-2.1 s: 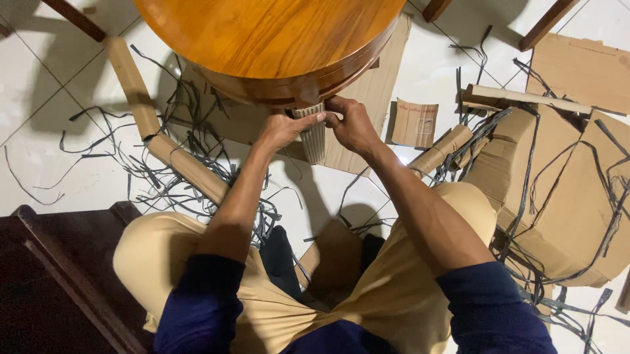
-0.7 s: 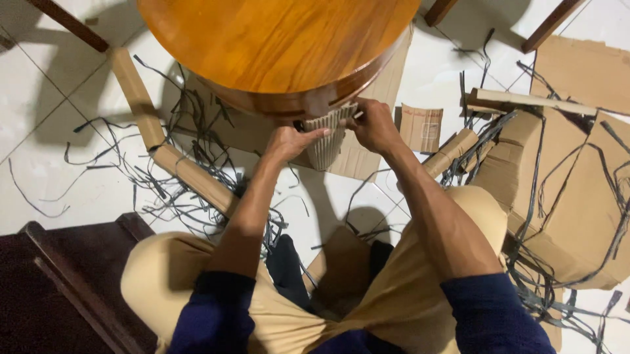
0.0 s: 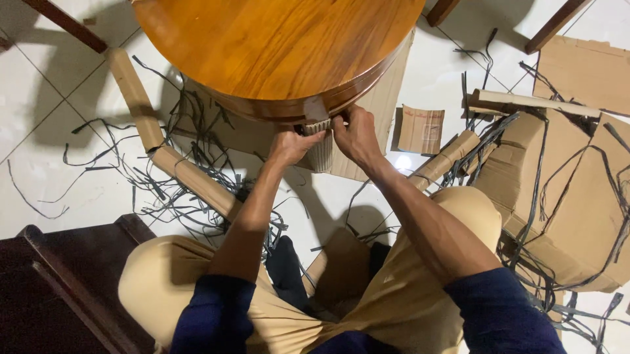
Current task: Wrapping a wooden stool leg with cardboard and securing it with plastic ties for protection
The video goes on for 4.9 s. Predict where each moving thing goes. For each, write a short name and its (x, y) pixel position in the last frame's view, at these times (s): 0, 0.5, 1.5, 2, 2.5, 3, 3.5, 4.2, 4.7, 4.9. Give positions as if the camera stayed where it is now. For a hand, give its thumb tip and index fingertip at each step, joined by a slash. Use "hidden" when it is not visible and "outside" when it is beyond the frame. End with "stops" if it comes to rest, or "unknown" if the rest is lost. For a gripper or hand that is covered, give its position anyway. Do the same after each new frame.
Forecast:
corrugated cardboard sleeve: (319, 148) (319, 149) (319, 151) (319, 152) (320, 153) (313, 155) (313, 155) (315, 157) (316, 165) (318, 165)
left hand: (325, 142)/(302, 138) (306, 137)/(300, 134) (291, 141)/(279, 143) (251, 115)/(246, 115) (236, 102)/(243, 114) (255, 94)/(264, 104) (256, 136)/(262, 142) (281, 127)/(284, 132) (284, 140)/(285, 144) (287, 144)/(286, 143)
right hand: (337, 117)/(333, 118) (302, 132)/(317, 116) (300, 129)/(303, 119) (299, 132)/(306, 122) (299, 131)/(304, 121) (292, 143)/(296, 125) (290, 137)/(293, 118) (292, 136)/(295, 114) (296, 144)/(296, 120) (298, 146)/(299, 124)

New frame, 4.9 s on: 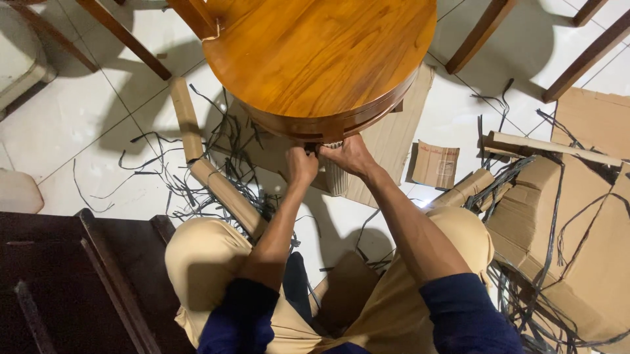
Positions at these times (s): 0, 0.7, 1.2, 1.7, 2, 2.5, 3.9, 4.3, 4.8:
black plastic tie: hidden hidden hidden hidden hidden (343, 147) (322, 152) (318, 152) (318, 158)
left hand: (310, 154)/(308, 154) (325, 155)/(322, 161) (331, 152)/(314, 137) (334, 151)/(315, 140) (333, 150)/(314, 138) (331, 152)/(317, 145) (315, 154)/(319, 160) (316, 160)/(318, 165) (312, 162)/(315, 169)
right hand: (320, 153)/(322, 135) (322, 157)/(325, 139) (350, 135)/(338, 132) (350, 135)/(342, 132) (352, 140)/(353, 134) (342, 147)/(348, 145) (332, 170)/(333, 160) (329, 158)/(326, 159) (333, 158)/(322, 151)

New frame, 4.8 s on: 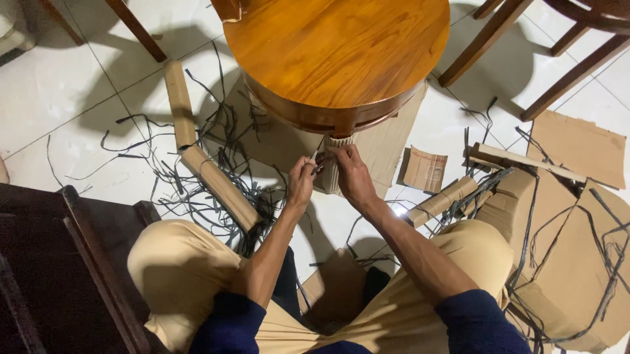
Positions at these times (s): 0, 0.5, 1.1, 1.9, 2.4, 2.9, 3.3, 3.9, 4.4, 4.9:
black plastic tie: (321, 157) (332, 158) (336, 161) (337, 162) (336, 163) (343, 151) (340, 153) (333, 167) (345, 164) (338, 166)
left hand: (314, 161)/(316, 168) (308, 164)/(312, 176) (321, 156)/(322, 151) (333, 174)/(323, 168) (334, 175)/(317, 178) (280, 161)/(296, 167) (286, 161)/(273, 169) (318, 181)/(316, 183) (330, 181)/(330, 185) (331, 186)/(331, 185)
right hand: (337, 158)/(328, 150) (352, 155)/(343, 151) (349, 154)/(355, 146) (335, 158)/(347, 150) (340, 158)/(349, 150) (352, 151)/(350, 156) (361, 154)/(357, 157) (342, 170)/(342, 168) (353, 159)/(352, 158) (343, 164)/(344, 163)

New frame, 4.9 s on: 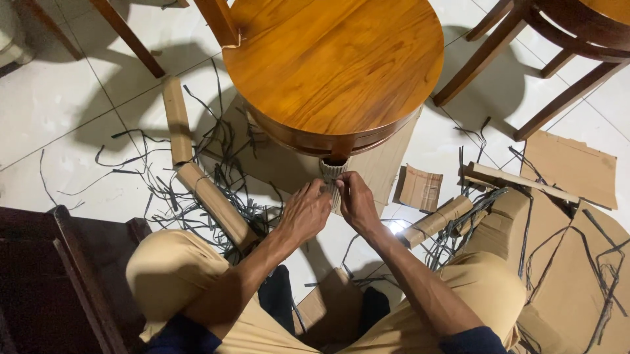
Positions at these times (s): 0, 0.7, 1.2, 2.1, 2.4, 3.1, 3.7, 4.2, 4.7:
black plastic tie: (332, 183) (334, 183) (330, 183) (320, 200) (321, 201) (320, 199) (311, 180) stops
left hand: (326, 203)/(325, 201) (339, 202)/(330, 207) (323, 194)/(317, 173) (338, 191)/(323, 192) (330, 197)/(324, 197) (334, 191)/(324, 180) (312, 175)/(315, 176) (317, 158)/(302, 163) (311, 188)/(308, 182)
right hand: (337, 182)/(338, 180) (333, 198)/(326, 181) (338, 189)/(333, 187) (343, 182)/(347, 174) (338, 181)/(345, 173) (320, 182)/(343, 181) (320, 180)/(346, 178) (326, 178)/(350, 178) (327, 181)/(351, 181)

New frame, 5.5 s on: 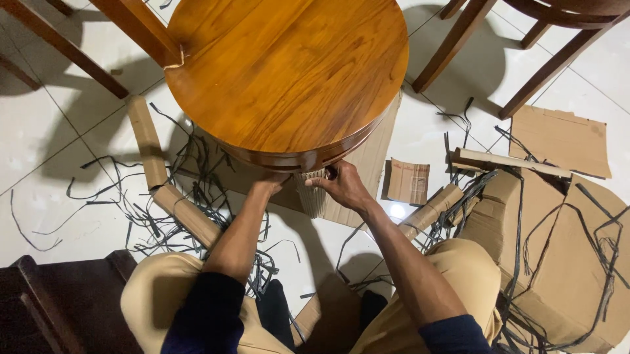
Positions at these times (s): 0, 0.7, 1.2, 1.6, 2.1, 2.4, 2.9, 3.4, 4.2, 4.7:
corrugated cardboard sleeve: (313, 194) (313, 194) (315, 184) (315, 182) (312, 183) (311, 180) stops
black plastic tie: hidden hidden (331, 153) (328, 153) (330, 149) (325, 166) (308, 169) (302, 170) (310, 177) (302, 177)
left hand: (270, 180)/(283, 182) (281, 153)/(281, 159) (291, 159)/(290, 168) (302, 165)/(292, 159) (316, 167)/(293, 161) (314, 161)/(291, 158) (295, 169)/(292, 172) (303, 190)/(304, 188) (307, 184)/(305, 186) (298, 183)/(300, 174)
right hand: (303, 185)/(328, 181) (306, 184)/(329, 181) (306, 173)/(330, 152) (321, 163)/(335, 143) (334, 154)/(339, 158) (327, 172)/(331, 175) (315, 184)/(315, 187) (311, 182)/(305, 178) stops

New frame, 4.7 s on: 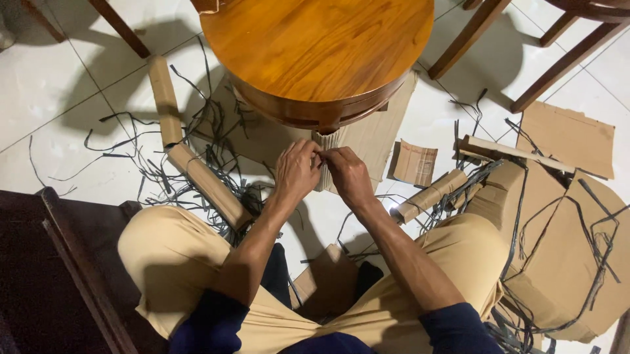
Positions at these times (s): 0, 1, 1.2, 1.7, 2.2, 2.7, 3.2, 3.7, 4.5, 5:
left hand: (316, 162)/(319, 153) (310, 143)/(309, 147) (307, 143)/(306, 145) (306, 148)/(305, 150) (322, 152)/(319, 153) stops
right hand: (327, 159)/(320, 156) (345, 140)/(341, 144) (352, 138)/(344, 143) (355, 139)/(347, 142) (359, 137)/(351, 141) (335, 147)/(336, 147) (326, 163)/(322, 165) (323, 167)/(318, 166) (321, 173)/(319, 168) (321, 161)/(320, 165)

